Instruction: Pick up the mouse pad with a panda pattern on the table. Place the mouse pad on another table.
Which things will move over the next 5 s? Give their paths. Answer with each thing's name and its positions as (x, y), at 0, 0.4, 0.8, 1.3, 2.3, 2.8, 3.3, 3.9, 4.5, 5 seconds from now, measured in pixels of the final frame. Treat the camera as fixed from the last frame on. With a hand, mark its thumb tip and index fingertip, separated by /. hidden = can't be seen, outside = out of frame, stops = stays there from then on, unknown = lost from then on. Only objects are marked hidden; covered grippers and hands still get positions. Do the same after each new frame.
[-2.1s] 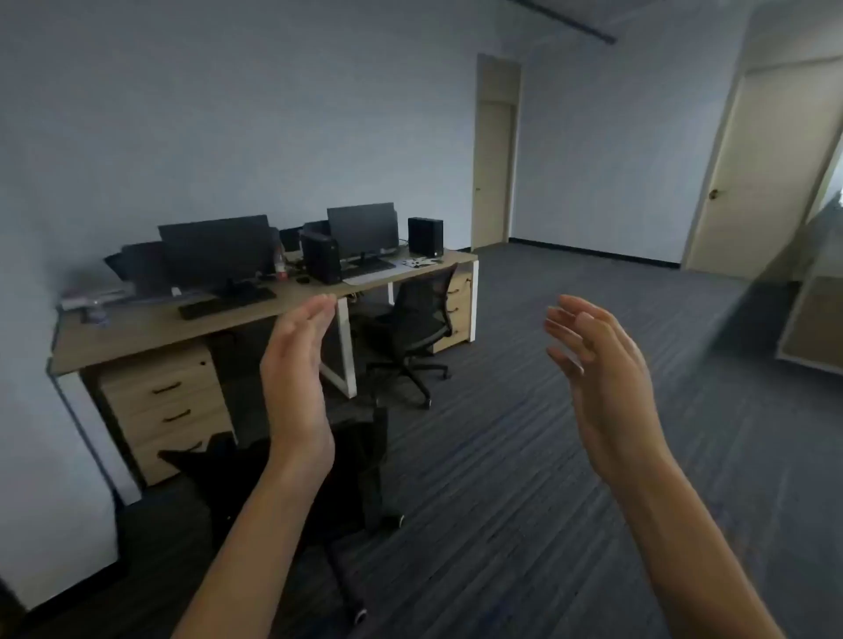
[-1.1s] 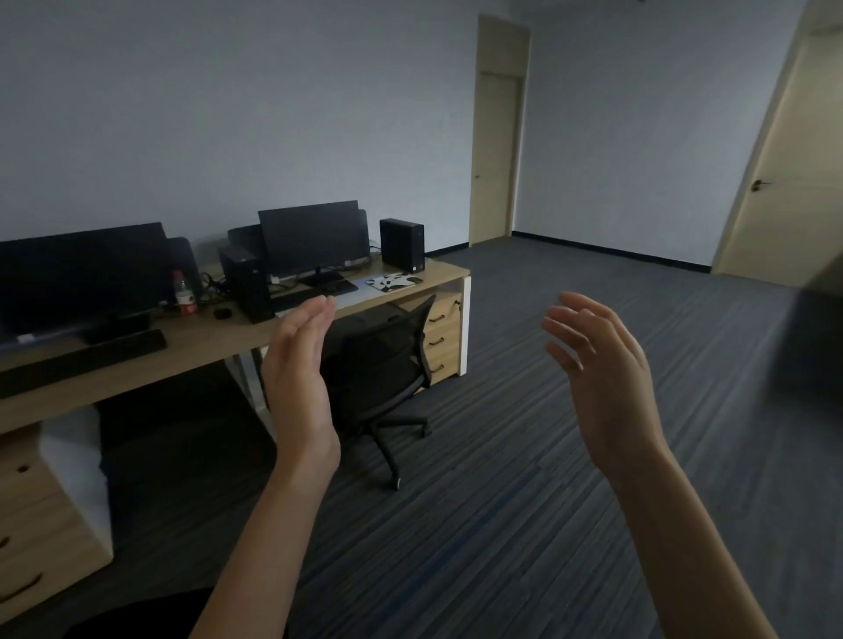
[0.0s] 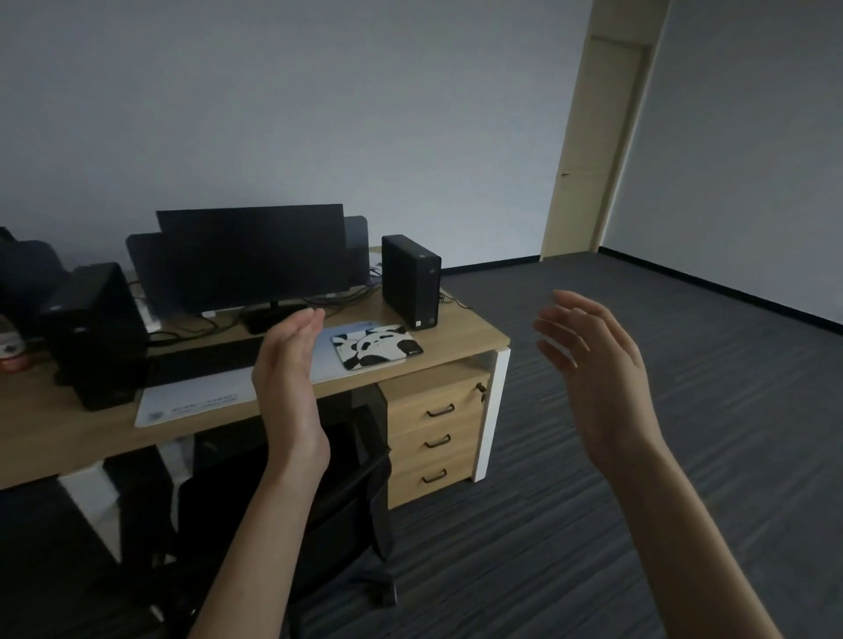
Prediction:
panda pattern mouse pad: (375, 347) (375, 347) (375, 347) (375, 347) (375, 346) (375, 328) (371, 274) (399, 259) (307, 374) outside
left hand: (313, 325)/(322, 303) (375, 264)/(379, 254) (373, 260)/(374, 254) (348, 294)/(351, 288) (335, 345)/(339, 344) (335, 326)/(337, 322) (328, 272)/(340, 264) (345, 257)/(336, 247) (226, 432)/(176, 423) unknown
right hand: (565, 310)/(552, 293) (508, 243)/(500, 233) (451, 236)/(445, 231) (409, 281)/(405, 277) (404, 331)/(402, 333) (400, 318)/(399, 311) (395, 266)/(396, 258) (413, 240)/(414, 230) (308, 315)/(305, 293) outside

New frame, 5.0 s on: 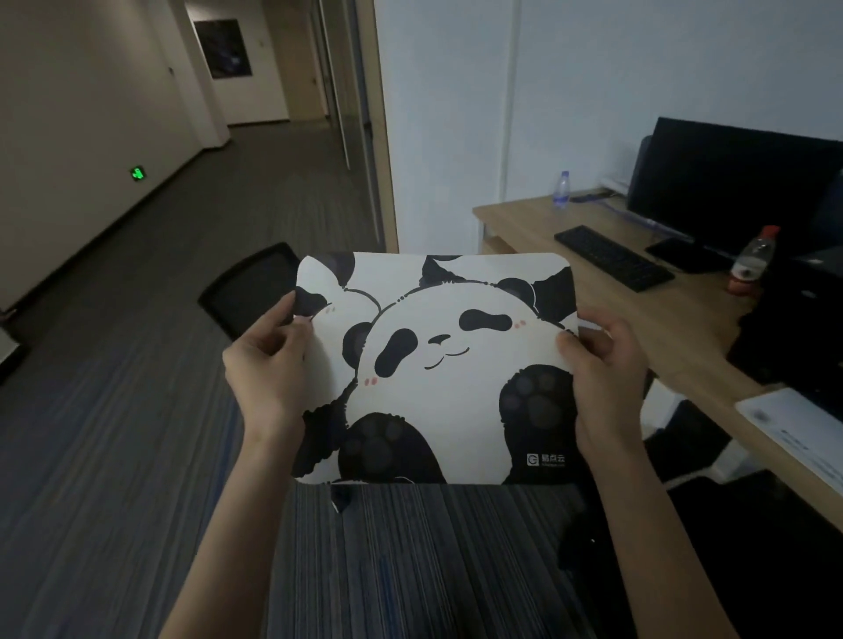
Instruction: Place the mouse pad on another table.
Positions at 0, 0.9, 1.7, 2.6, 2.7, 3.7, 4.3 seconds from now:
panda pattern mouse pad: (437, 369) (548, 223) (678, 257) (678, 315) stops
left hand: (302, 317)/(297, 288) (513, 188)/(519, 174) (654, 228)/(660, 223) (656, 291)/(661, 286) (653, 293)/(660, 288) (680, 300)/(686, 295) (649, 303)/(645, 298)
right hand: (555, 333)/(568, 307) (611, 227)/(622, 215) (735, 265)/(752, 264) (727, 332)/(743, 335) (720, 336)/(741, 339) (697, 316)/(722, 323) (685, 328)/(712, 345)

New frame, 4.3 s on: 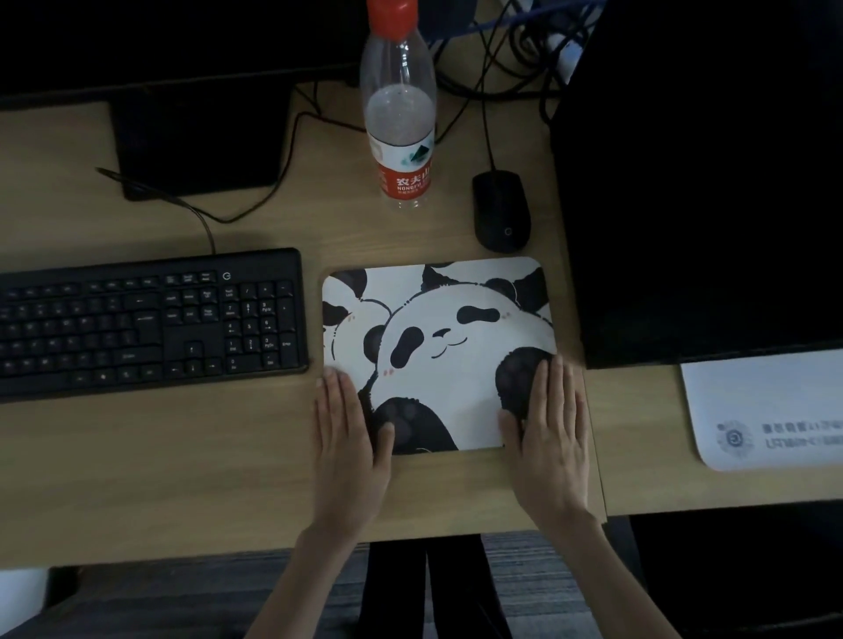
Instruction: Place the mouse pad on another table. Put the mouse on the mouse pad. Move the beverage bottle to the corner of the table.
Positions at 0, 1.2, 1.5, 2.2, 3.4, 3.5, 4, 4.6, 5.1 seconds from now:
black wired mouse: (501, 211) (488, 210) (488, 209) (438, 301) (436, 337) (436, 337) (436, 337) (436, 337) hidden
clear bottle with red cap and label: (399, 108) (399, 108) (399, 108) (399, 108) (399, 108) (399, 108) (404, 110) (261, 45) hidden
left hand: (389, 409)/(340, 369) (497, 220)/(535, 214) (516, 223)/(523, 197) (443, 320)/(474, 331) (346, 254)/(341, 229) (363, 168)/(327, 120) (417, 157)/(376, 104) (309, 126)/(232, 36) unknown
right hand: (507, 398)/(547, 361) (475, 188)/(482, 162) (475, 192)/(483, 167) (424, 290)/(437, 254) (414, 110)/(497, 10) (398, 88)/outside (380, 131)/(402, 48) (197, 70)/outside unknown

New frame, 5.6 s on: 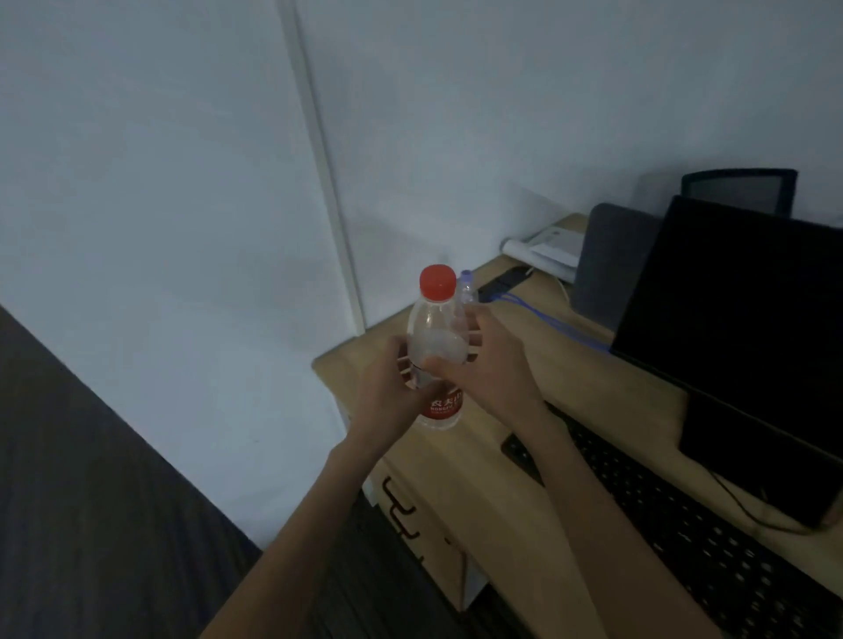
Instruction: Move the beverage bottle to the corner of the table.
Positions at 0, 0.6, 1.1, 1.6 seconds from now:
clear bottle with red cap and label: (439, 348) (364, 252) (411, 256) (427, 283)
left hand: (451, 377)/(423, 340) (370, 270)/(358, 251) (410, 269)/(409, 256) (422, 296)/(423, 282)
right hand: (418, 360)/(444, 310) (346, 252)/(372, 224) (397, 257)/(423, 245) (414, 285)/(436, 275)

